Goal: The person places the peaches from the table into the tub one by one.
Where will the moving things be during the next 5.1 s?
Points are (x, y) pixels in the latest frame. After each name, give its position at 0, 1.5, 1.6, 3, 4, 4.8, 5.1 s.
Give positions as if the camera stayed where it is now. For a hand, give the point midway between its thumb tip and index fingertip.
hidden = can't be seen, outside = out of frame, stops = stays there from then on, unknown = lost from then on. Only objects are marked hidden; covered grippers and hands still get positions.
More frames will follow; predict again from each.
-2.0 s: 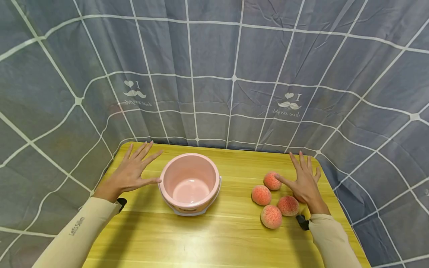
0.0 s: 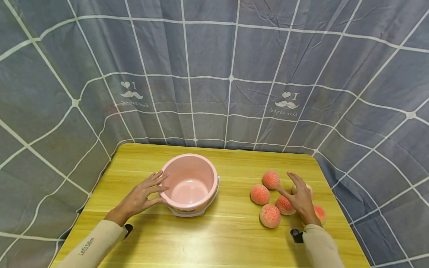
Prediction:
red and yellow peach: (286, 205) (285, 205) (285, 205) (285, 205) (262, 180) (225, 163) (212, 162)
right hand: (281, 182) (284, 200) (284, 201) (284, 201) (259, 176) (220, 161) (208, 161)

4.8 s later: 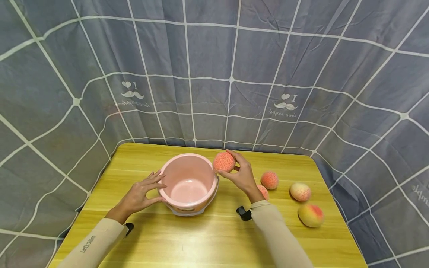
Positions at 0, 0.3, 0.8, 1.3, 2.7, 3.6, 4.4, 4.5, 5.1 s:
red and yellow peach: (224, 163) (212, 162) (202, 166) (190, 182) stops
right hand: (220, 161) (207, 161) (195, 164) (193, 164) (216, 164) (237, 171) (247, 179) (248, 180) (253, 185)

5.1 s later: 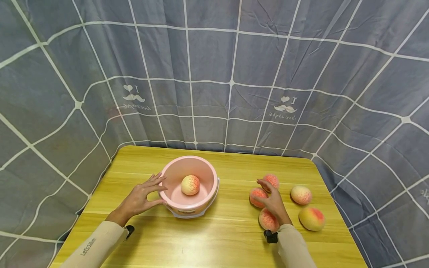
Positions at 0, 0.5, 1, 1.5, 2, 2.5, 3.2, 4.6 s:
red and yellow peach: (258, 198) (258, 198) (259, 197) (259, 197) (259, 198) (256, 192) (244, 183) (225, 171)
right hand: (253, 189) (255, 191) (255, 194) (256, 195) (256, 195) (254, 190) (243, 182) (223, 169)

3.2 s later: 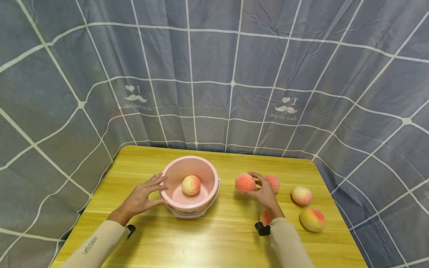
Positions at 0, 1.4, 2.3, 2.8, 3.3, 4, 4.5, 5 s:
red and yellow peach: (245, 183) (226, 171) (219, 168) (209, 170) (196, 177) (187, 199) stops
right hand: (243, 182) (224, 169) (217, 168) (207, 169) (193, 177) (191, 177) (199, 175) (211, 173)

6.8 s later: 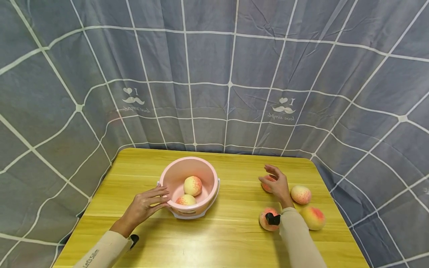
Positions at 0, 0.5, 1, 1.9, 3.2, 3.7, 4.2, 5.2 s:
red and yellow peach: (269, 219) (269, 219) (269, 219) (269, 219) (267, 217) (257, 205) (250, 192) (232, 173)
right hand: (261, 171) (265, 173) (266, 176) (263, 204) (265, 213) (255, 202) (247, 189) (231, 171)

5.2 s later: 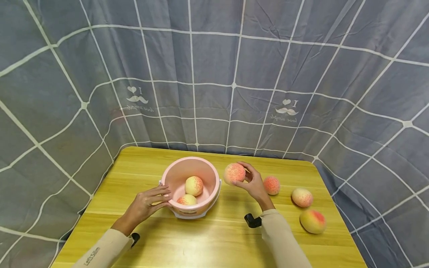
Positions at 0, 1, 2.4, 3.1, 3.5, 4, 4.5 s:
red and yellow peach: (235, 173) (211, 172) (202, 193) stops
right hand: (233, 172) (208, 171) (229, 168) (251, 166) (262, 170) (269, 174) (272, 179)

